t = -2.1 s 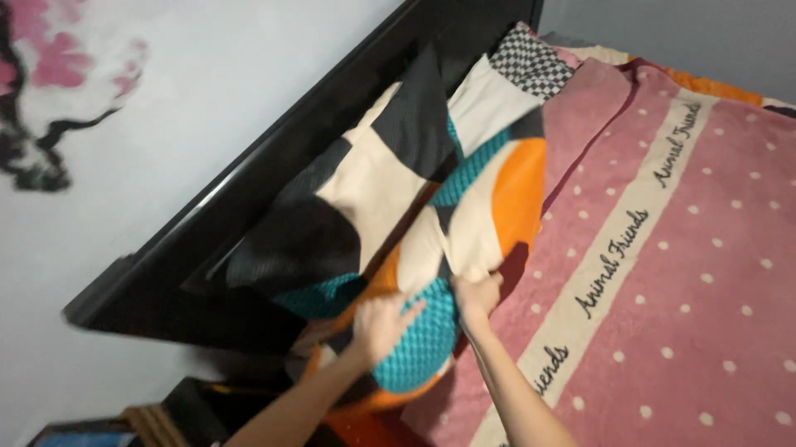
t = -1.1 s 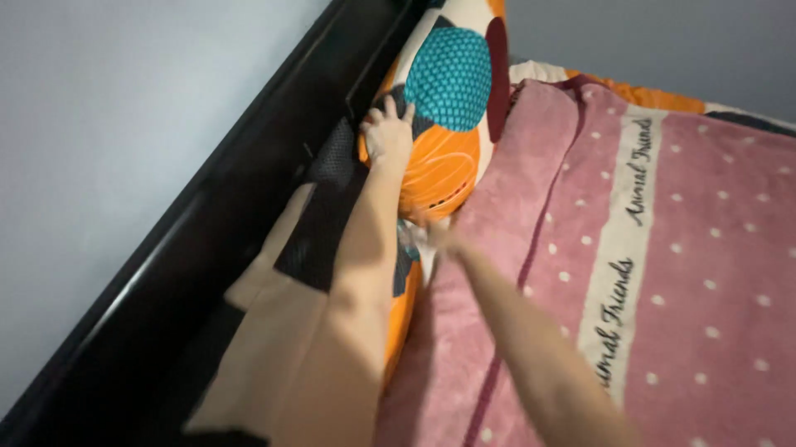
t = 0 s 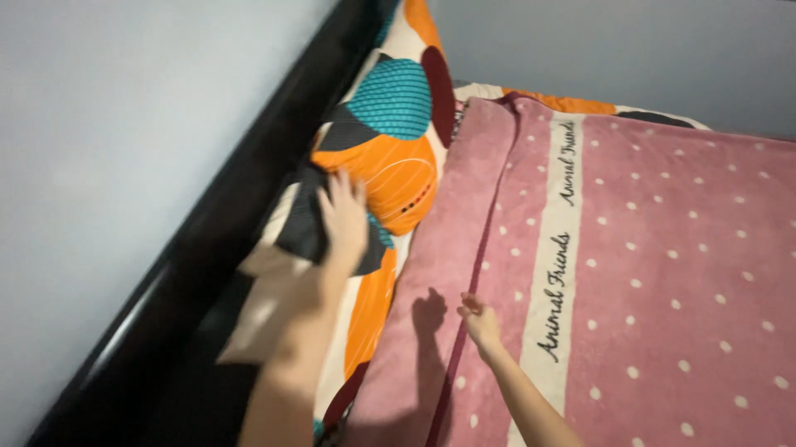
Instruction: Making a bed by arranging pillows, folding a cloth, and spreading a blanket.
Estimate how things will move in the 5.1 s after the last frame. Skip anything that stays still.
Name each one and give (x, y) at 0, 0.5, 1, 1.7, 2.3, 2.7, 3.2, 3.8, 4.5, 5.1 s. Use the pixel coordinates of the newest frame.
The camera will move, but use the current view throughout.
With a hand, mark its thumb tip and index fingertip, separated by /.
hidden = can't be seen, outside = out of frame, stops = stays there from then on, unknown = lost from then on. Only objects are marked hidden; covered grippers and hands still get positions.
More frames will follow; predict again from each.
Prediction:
left hand: (357, 199)/(356, 175) outside outside unknown
right hand: (459, 307)/(462, 291) (445, 413)/(445, 387) outside unknown

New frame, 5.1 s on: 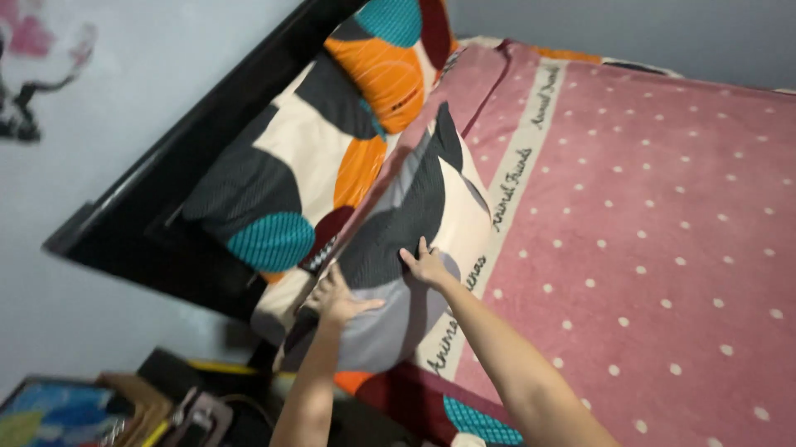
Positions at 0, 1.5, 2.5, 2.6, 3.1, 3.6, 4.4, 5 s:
grey and cream pillow with red-orange spot: (404, 248) (513, 227) (454, 81) (453, 77) (445, 101) stops
left hand: (379, 305)/(329, 264) (466, 208)/(469, 207) (404, 126)/(413, 105) (405, 125)/(413, 105) (409, 205)/(412, 182) (388, 293)/(385, 280) outside outside
right hand: (399, 250)/(426, 237) (544, 254)/(521, 257) (412, 144)/(419, 119) (416, 141)/(426, 117) (448, 214)/(467, 203) (393, 278)/(400, 254) outside outside

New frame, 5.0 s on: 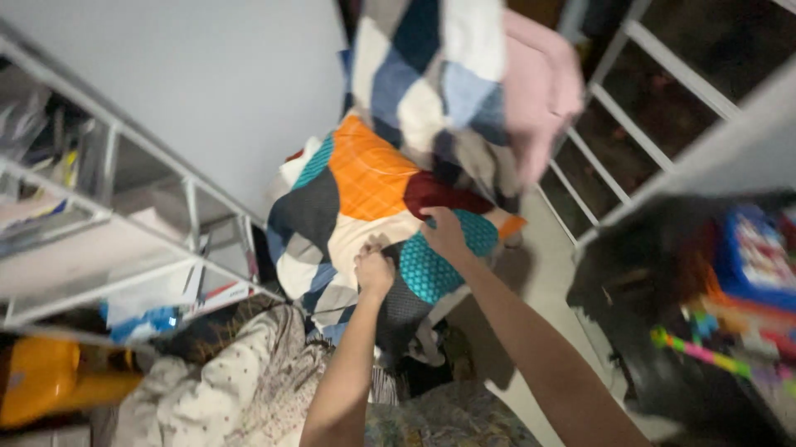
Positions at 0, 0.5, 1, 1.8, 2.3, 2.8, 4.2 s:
black, cream, orange and teal pillow: (386, 230) (385, 210) (394, 200) (477, 190) outside outside outside
left hand: (389, 261)/(374, 238) (374, 235)/(361, 260) (362, 209)/(353, 219) (502, 303)/(482, 276) outside unknown
right hand: (422, 224)/(424, 211) (421, 198)/(434, 178) (430, 181)/(439, 183) (555, 232)/(549, 211) outside outside outside

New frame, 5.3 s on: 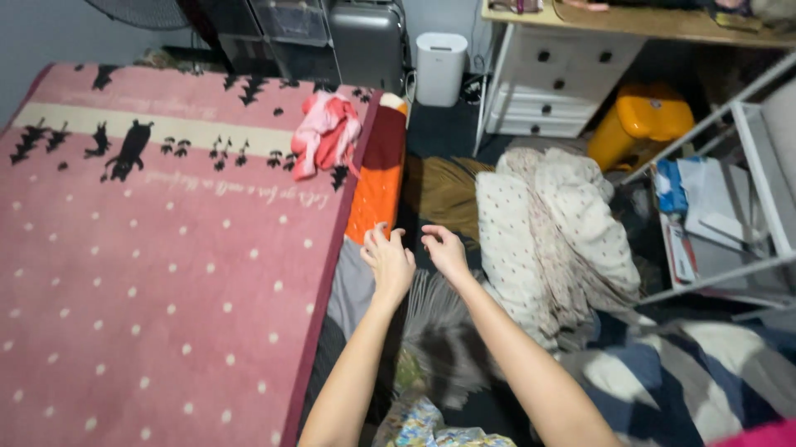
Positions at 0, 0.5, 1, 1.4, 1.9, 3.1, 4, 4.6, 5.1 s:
pink and coral striped cloth: (326, 133) (326, 133) (326, 133) (334, 127) (331, 116) (170, 293) (137, 242) (200, 194) (185, 200)
left hand: (405, 249)/(400, 230) (392, 151)/(385, 137) (360, 124)/(348, 118) (344, 127)/(337, 128) (279, 45)/(280, 43) (199, 249)/(182, 261) (11, 175)/(8, 173) (149, 148)/(119, 159) (109, 165)/(111, 172)
right hand: (425, 237)/(423, 229) (403, 153)/(404, 145) (365, 109)/(360, 99) (354, 112)/(347, 103) (312, 89)/(306, 84) (68, 145)/(65, 161) (59, 64)/(52, 95) (124, 124)/(109, 134) (132, 127)/(122, 136)

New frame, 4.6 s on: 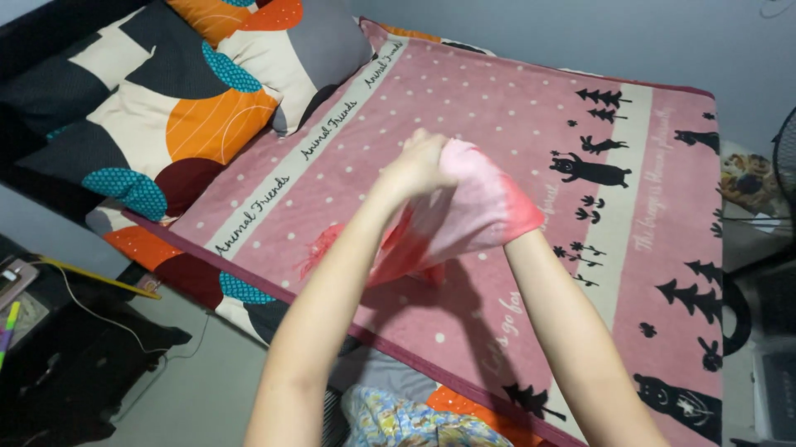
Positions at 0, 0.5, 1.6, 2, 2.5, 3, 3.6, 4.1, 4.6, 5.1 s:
pink and coral striped cloth: (448, 223) (439, 208) (383, 116) (417, 242) (425, 261) (407, 276) (378, 260) (406, 288) (431, 309) (330, 269)
left hand: (452, 184)/(444, 163) (430, 157)/(432, 159) (250, 78)/(282, 80) (305, 218)/(315, 220) (308, 241)/(307, 240) (435, 340)/(443, 322) (403, 312)/(405, 306) (394, 311)/(393, 300) (369, 212)/(363, 216) (354, 222)/(353, 211)
right hand: (444, 165)/(433, 156) (448, 170)/(439, 164) (561, 20)/(568, 9) (522, 261)/(517, 268) (585, 308)/(593, 288) (455, 315)/(448, 313) (439, 310)/(435, 300) (572, 348)/(550, 328) (658, 337)/(648, 319) (380, 216)/(374, 218)

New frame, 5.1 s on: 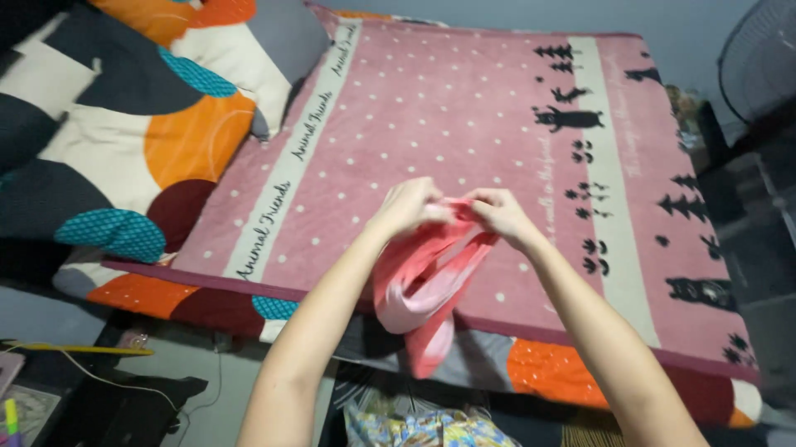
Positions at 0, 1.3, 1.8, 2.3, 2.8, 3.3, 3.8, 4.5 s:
pink and coral striped cloth: (429, 273) (473, 243) (460, 238) (402, 226) (383, 237) (400, 214) (451, 230) (443, 251)
left hand: (451, 215)/(440, 203) (457, 189)/(451, 194) (398, 167)/(398, 172) (201, 181)/(176, 174) (100, 193)/(101, 186) (188, 157)/(189, 153) (240, 228)/(250, 225) (448, 197)/(450, 190)
right hand: (468, 203)/(459, 207) (520, 184)/(514, 182) (506, 193)/(511, 171) (604, 200)/(593, 186) (575, 216)/(576, 212) (632, 135)/(656, 118) (680, 260)/(671, 258) (454, 198)/(451, 190)

